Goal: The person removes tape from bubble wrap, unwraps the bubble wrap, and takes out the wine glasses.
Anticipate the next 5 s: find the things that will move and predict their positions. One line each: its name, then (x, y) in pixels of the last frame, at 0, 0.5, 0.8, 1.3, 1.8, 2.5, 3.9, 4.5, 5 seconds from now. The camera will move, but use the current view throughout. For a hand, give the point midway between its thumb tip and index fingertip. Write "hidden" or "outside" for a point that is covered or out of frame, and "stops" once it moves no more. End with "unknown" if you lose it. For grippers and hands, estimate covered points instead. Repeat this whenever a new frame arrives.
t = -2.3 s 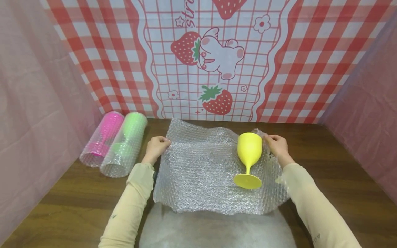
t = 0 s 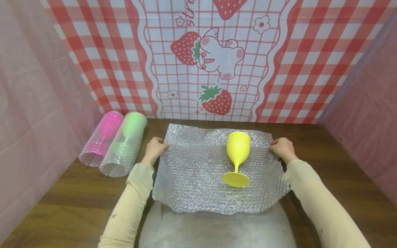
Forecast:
yellow plastic wine glass: (238, 154) (238, 154) (238, 154) (238, 154) (238, 154) (239, 153) (252, 140) (256, 136) (258, 132)
clear bubble wrap sheet: (219, 169) (220, 169) (220, 169) (221, 170) (220, 169) (221, 169) (220, 162) stops
right hand: (273, 146) (275, 141) (274, 131) (256, 131) (244, 140) (245, 137) (258, 126) (266, 121) (266, 115)

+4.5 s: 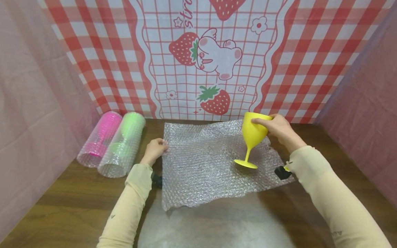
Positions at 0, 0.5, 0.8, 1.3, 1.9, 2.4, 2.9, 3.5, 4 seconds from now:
yellow plastic wine glass: (253, 135) (255, 131) (256, 129) (265, 124) (277, 121) (288, 121) (295, 121) (302, 120) (304, 120)
right hand: (263, 120) (264, 115) (264, 115) (273, 113) (287, 110) (299, 109) (306, 109) (312, 109) (314, 110)

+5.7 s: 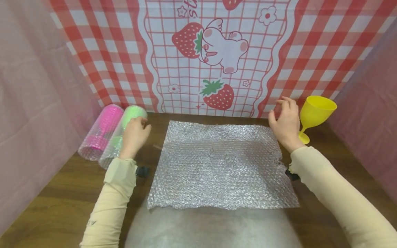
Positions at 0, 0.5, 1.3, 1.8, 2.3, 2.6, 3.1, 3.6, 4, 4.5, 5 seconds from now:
green plastic wine glass: (129, 123) (129, 123) (129, 123) (130, 125) (136, 122) (141, 116) (163, 115) (188, 115) (202, 113) (216, 119) (221, 130)
clear bubble wrap sheet: (118, 140) (118, 140) (118, 140) (126, 137) (131, 134) (136, 128) (156, 127) (180, 129) (195, 126) (212, 133) (219, 143)
left hand: (152, 123) (133, 124) (132, 132) (131, 133) (133, 128) (139, 122) (158, 121) (179, 121) (191, 121) (206, 126) (216, 138)
right hand: (277, 107) (256, 115) (226, 121) (213, 123) (207, 126) (205, 125) (203, 122) (211, 116) (219, 116) (230, 118) (231, 123)

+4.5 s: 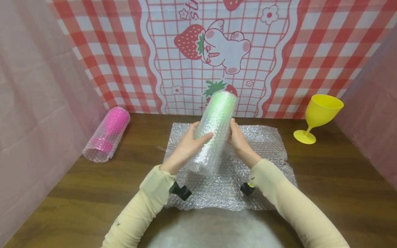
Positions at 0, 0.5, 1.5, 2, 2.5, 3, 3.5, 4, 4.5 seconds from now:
green plastic wine glass: (218, 120) (223, 130) (225, 143) (224, 146) stops
clear bubble wrap sheet: (213, 133) (220, 143) (225, 157) (225, 160) (225, 161) (224, 162) stops
left hand: (209, 126) (219, 139) (223, 155) (219, 150) (220, 139) (226, 124) (231, 128) (223, 127) (225, 131)
right hand: (233, 118) (234, 124) (239, 133) (237, 136) (237, 135) (236, 134) (235, 134) (232, 135) (229, 135)

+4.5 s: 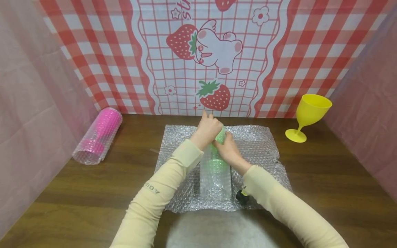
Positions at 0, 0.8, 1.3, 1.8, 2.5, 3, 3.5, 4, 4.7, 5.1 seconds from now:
left hand: (219, 131) (219, 129) (216, 128) (216, 130) (211, 122) (207, 121) (208, 120) (212, 119) (215, 119) (210, 119)
right hand: (222, 135) (222, 136) (222, 136) (221, 136) (223, 136) (222, 136) (222, 135) (222, 126) stops

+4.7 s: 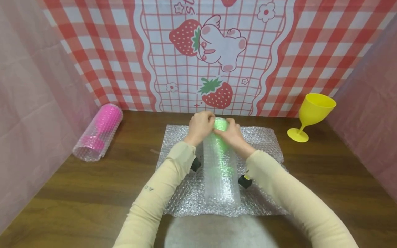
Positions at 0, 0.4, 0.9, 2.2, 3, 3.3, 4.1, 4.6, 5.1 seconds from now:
left hand: (217, 117) (213, 117) (206, 119) (200, 123) (213, 119) (214, 119) (205, 118) (201, 118) (197, 118)
right hand: (225, 124) (224, 125) (224, 127) (224, 129) (222, 124) (222, 128) (226, 128) (234, 124) (241, 123)

